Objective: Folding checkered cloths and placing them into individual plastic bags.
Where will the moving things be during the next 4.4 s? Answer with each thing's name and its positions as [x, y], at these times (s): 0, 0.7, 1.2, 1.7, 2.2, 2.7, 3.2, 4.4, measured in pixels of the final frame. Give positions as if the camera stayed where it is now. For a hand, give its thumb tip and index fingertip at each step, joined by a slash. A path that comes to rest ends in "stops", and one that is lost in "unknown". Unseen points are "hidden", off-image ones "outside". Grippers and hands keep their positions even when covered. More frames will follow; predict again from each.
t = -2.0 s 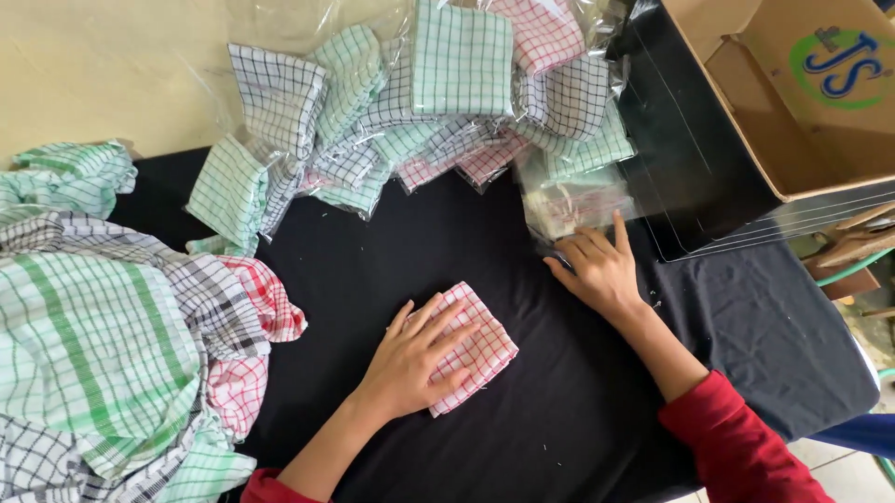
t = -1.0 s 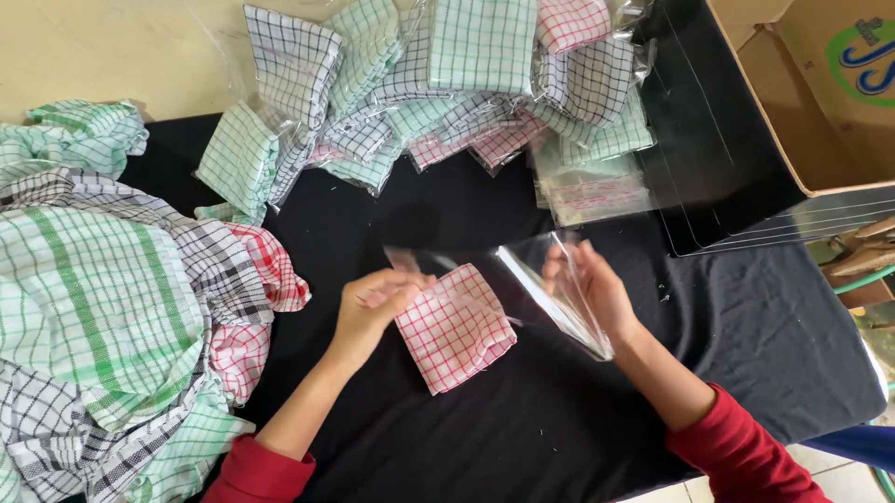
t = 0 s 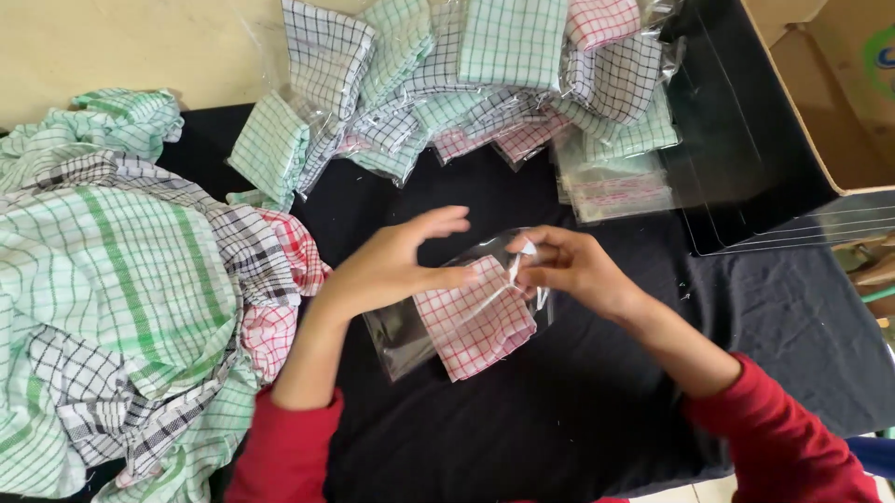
folded red-and-white checkered cloth: [474, 317] [479, 330] [468, 321] [550, 252] [546, 253] [547, 260] [542, 259] [541, 267]
clear plastic bag: [454, 300] [414, 320] [444, 356] [418, 315] [415, 300] [416, 283] [410, 285] [416, 264]
left hand: [475, 281]/[462, 211] [435, 320]/[458, 285] [450, 282]/[465, 269] [430, 265]/[432, 246] [432, 264]/[440, 225] [469, 269]/[438, 264] [464, 280]/[451, 266] [460, 262]/[460, 259]
right hand: [520, 279]/[510, 249] [482, 325]/[488, 306] [483, 312]/[468, 269] [562, 244]/[572, 226] [551, 236]/[561, 224] [559, 253]/[558, 209] [561, 248]/[548, 201] [541, 256]/[563, 242]

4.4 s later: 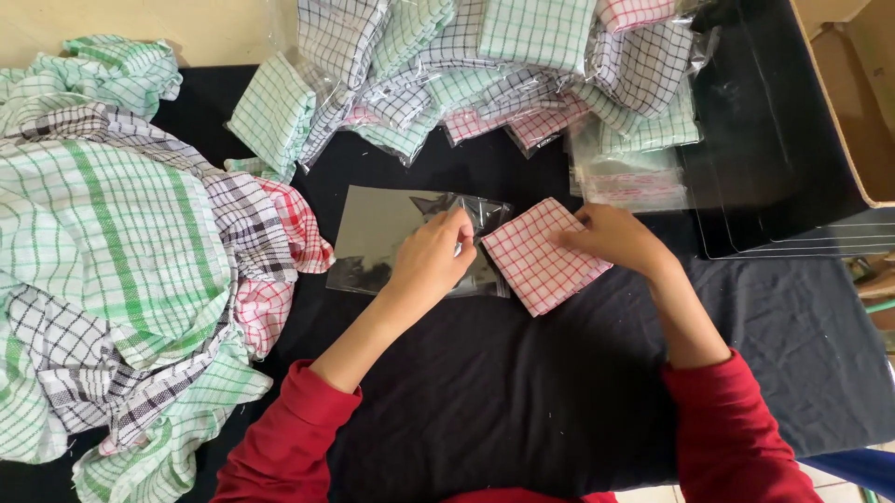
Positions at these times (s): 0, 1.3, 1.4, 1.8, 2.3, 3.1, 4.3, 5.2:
folded red-and-white checkered cloth: [547, 256] [516, 232] [514, 236] [505, 246] [505, 253] [491, 254] [508, 209] [525, 241]
clear plastic bag: [420, 243] [408, 261] [411, 255] [408, 276] [410, 301] [402, 285] [412, 180] [474, 209]
left hand: [465, 244]/[465, 241] [462, 242]/[458, 238] [457, 238]/[452, 234] [438, 217]/[440, 204] [447, 237]/[451, 228] [447, 233]/[460, 212] [465, 202]/[466, 166] [529, 247]/[518, 213]
right hand: [548, 244]/[570, 231] [522, 229]/[519, 218] [520, 237]/[518, 232] [511, 250]/[511, 240] [495, 241]/[515, 239] [499, 249]/[510, 245] [525, 217]/[528, 212] [548, 195]/[540, 221]

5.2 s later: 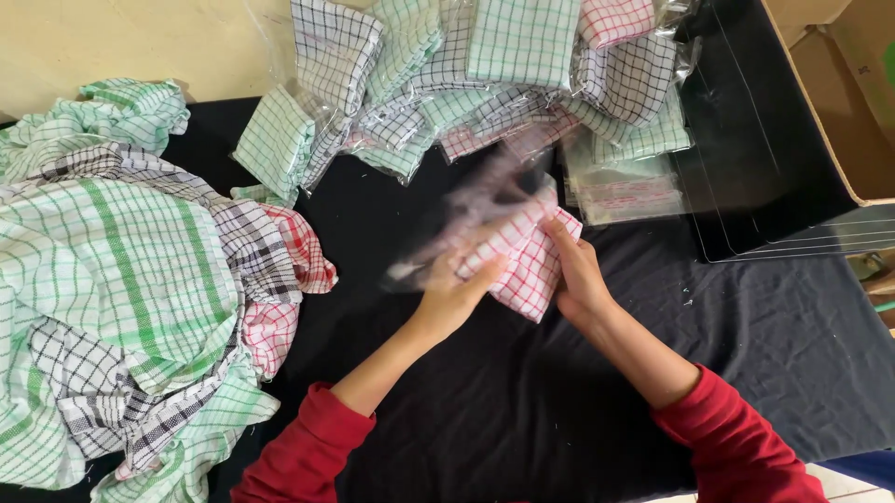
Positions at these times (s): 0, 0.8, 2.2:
folded red-and-white checkered cloth: [520, 253] [494, 225] [471, 249]
clear plastic bag: [468, 224] [433, 194] [502, 256]
left hand: [523, 259]/[511, 226] [481, 230]/[476, 193] [452, 229]/[450, 207]
right hand: [541, 207]/[535, 232] [513, 239]/[512, 235] [501, 267]/[488, 251]

